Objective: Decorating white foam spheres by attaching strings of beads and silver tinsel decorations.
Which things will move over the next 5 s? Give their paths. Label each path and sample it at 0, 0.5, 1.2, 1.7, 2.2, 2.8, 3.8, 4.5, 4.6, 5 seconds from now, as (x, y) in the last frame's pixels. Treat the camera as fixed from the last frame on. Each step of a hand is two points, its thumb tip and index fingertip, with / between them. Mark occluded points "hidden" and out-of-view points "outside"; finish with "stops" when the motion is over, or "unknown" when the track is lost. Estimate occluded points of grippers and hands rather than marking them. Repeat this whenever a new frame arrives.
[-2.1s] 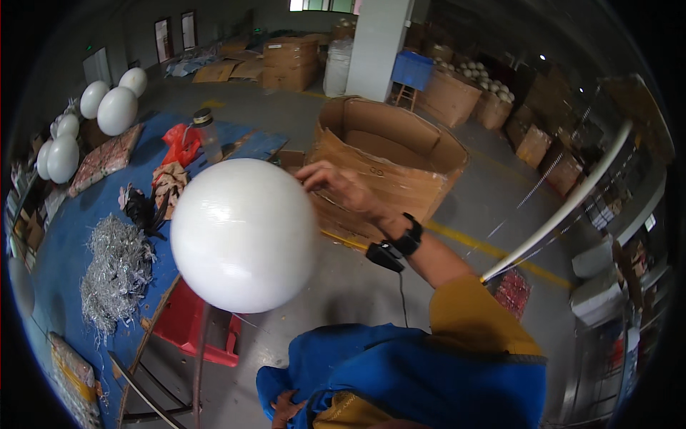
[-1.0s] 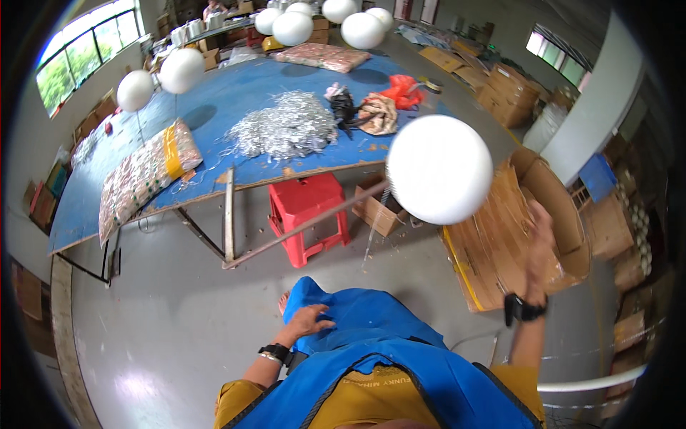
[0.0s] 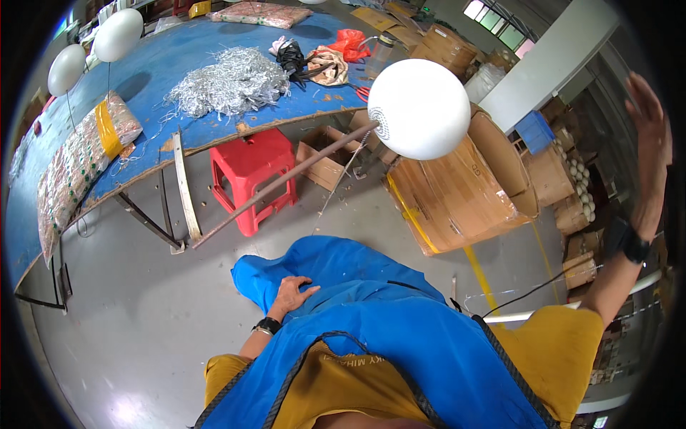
silver bead string: (345, 172) (345, 172) (353, 171) (353, 171) (351, 169) (362, 188) hidden hidden hidden (360, 159)
left hand: (318, 289)/(309, 282) (319, 286)/(311, 283) (363, 217)/(360, 211) (351, 222)/(346, 221) (350, 231)/(345, 228) (405, 194)/(377, 141) (401, 169)/(370, 126) (407, 176)/(378, 135) (407, 172)/(379, 132) (372, 181)/(365, 167)

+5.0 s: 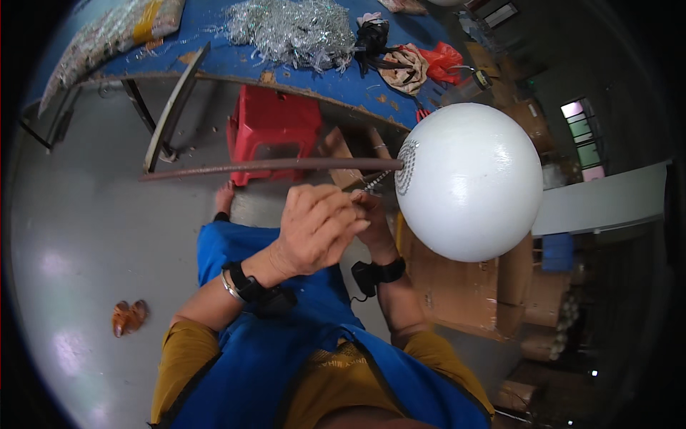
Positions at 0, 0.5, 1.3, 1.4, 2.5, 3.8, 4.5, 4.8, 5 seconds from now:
silver bead string: (370, 186) (382, 202) (384, 148) (383, 145) (396, 130) (367, 160) (334, 275) (371, 354) (376, 362)
left hand: (358, 226)/(357, 207) (375, 216)/(377, 209) (381, 122)/(389, 126) (387, 116)/(395, 119) (388, 110)/(397, 114) (364, 162)/(400, 125) (276, 253)/(281, 228) (334, 294)/(342, 284) (323, 323)/(325, 307)
right hand: (347, 204)/(345, 207) (355, 255)/(347, 262) (341, 228)/(332, 228) (338, 231)/(332, 233) (341, 242)/(359, 213) (356, 206)/(358, 160) (364, 386)/(357, 356) (403, 420)/(399, 400) (415, 418)/(409, 400)

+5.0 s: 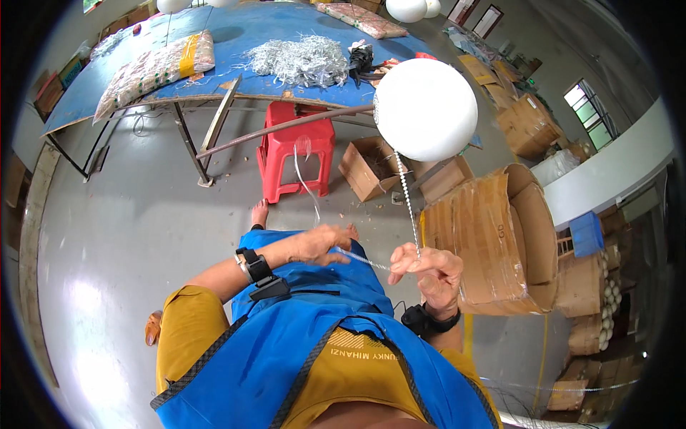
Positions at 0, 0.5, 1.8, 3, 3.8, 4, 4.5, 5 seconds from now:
silver bead string: (388, 268) (430, 238) (371, 145) (386, 142) (400, 153) (400, 151) (398, 148) (402, 145)
left hand: (345, 265)/(345, 253) (331, 131)/(334, 133) (391, 112)/(376, 74) (393, 115)/(379, 83) (391, 106)/(381, 93) (390, 102)/(382, 98) (390, 108)/(371, 91) (392, 107)/(377, 94)
right hand: (425, 288)/(413, 266) (440, 280)/(439, 262) (367, 175)/(382, 159) (379, 137)/(375, 141) (400, 143)/(391, 147) (400, 141)/(390, 146) (398, 136)/(390, 142) (402, 141)/(394, 147)

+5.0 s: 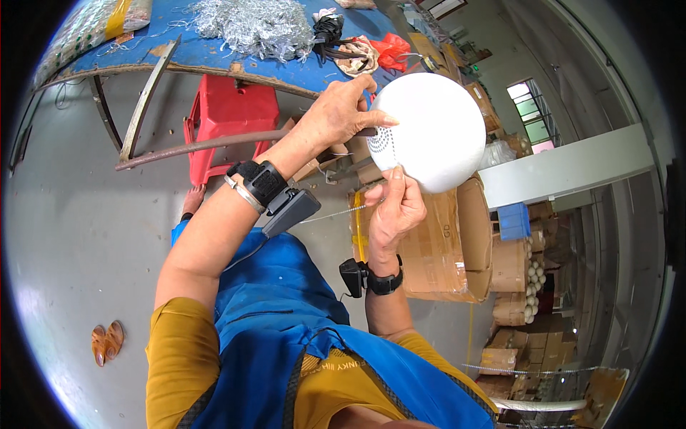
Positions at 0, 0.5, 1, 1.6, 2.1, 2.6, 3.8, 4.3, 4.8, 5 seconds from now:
large white foam sphere: (427, 133) (428, 131) (425, 135) (423, 137) (421, 141) (423, 143) (426, 144) (431, 147) stops
silver bead string: (393, 172) (390, 169) (387, 173) (382, 168) (375, 176) (381, 177) (376, 180) (383, 179) stops
left hand: (392, 124)/(370, 97) (398, 120)/(368, 128) (392, 128)/(368, 105) (396, 125)/(373, 113) (389, 135)/(363, 104) (398, 137)/(374, 111) (393, 145)/(376, 102) (397, 135)/(375, 105) (399, 127)/(385, 99) (395, 131)/(385, 122)
right hand: (399, 172)/(385, 174) (396, 169)/(381, 173) (389, 177)/(375, 183) (384, 170)/(371, 174) (377, 176)/(364, 183) (381, 179)/(369, 183) (378, 181)/(364, 185) (382, 182)/(370, 187) (379, 176)/(367, 180) (379, 177)/(368, 181)

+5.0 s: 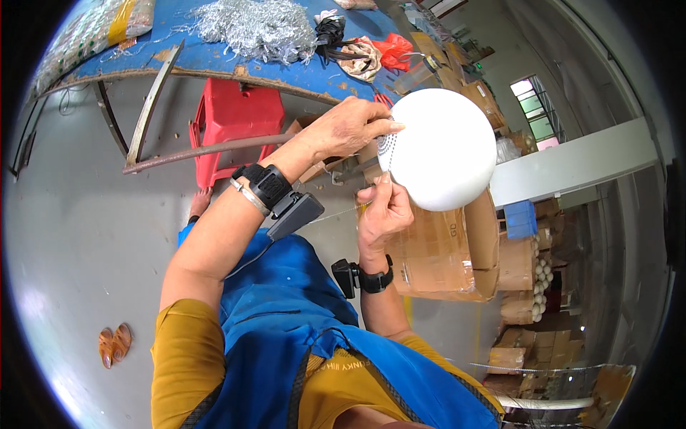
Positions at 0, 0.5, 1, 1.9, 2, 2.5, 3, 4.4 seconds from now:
large white foam sphere: (437, 149) (439, 147) (443, 146) (444, 146) (444, 147) (443, 143) (447, 139) (453, 136)
silver bead string: (387, 175) (384, 181) (393, 176) (396, 174) (393, 174) (391, 177) (402, 170) (405, 172)
left hand: (399, 130)/(389, 122) (399, 144)/(376, 110) (406, 133)/(390, 114) (408, 130)/(392, 115) (406, 132)/(395, 118) (402, 147)/(386, 105) (409, 136)/(385, 109) (409, 139)/(391, 105)
right hand: (385, 177)/(374, 181) (381, 186)/(372, 190) (392, 178)/(381, 183) (395, 176)/(382, 178) (393, 176)/(382, 177) (393, 181)/(380, 185) (401, 172)/(390, 175) (405, 174)/(394, 177)

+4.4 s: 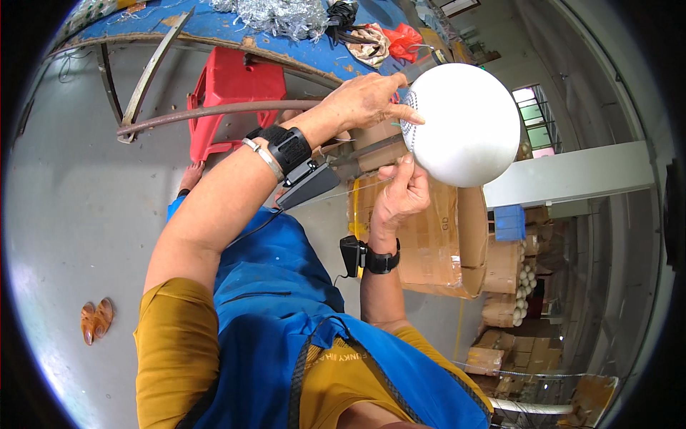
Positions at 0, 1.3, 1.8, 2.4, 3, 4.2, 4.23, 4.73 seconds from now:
large white foam sphere: (461, 125) (459, 124) (458, 122) (460, 123) (460, 118) (454, 121) (453, 121) (452, 113)
silver bead string: (409, 157) (410, 153) (415, 146) (417, 145) (420, 145) (422, 143) (421, 142) hidden
left hand: (417, 123)/(402, 88) (420, 125)/(399, 88) (419, 115)/(405, 85) (424, 116)/(406, 93) (426, 122)/(400, 86) (422, 123)/(391, 86) (422, 123)/(390, 86) (404, 108)/(404, 89)
right hand: (409, 158)/(398, 160) (412, 154)/(400, 158) (416, 148)/(404, 151) (418, 146)/(404, 152) (423, 149)/(410, 157) (422, 146)/(412, 152) (422, 145)/(411, 151) (406, 138)/(397, 143)

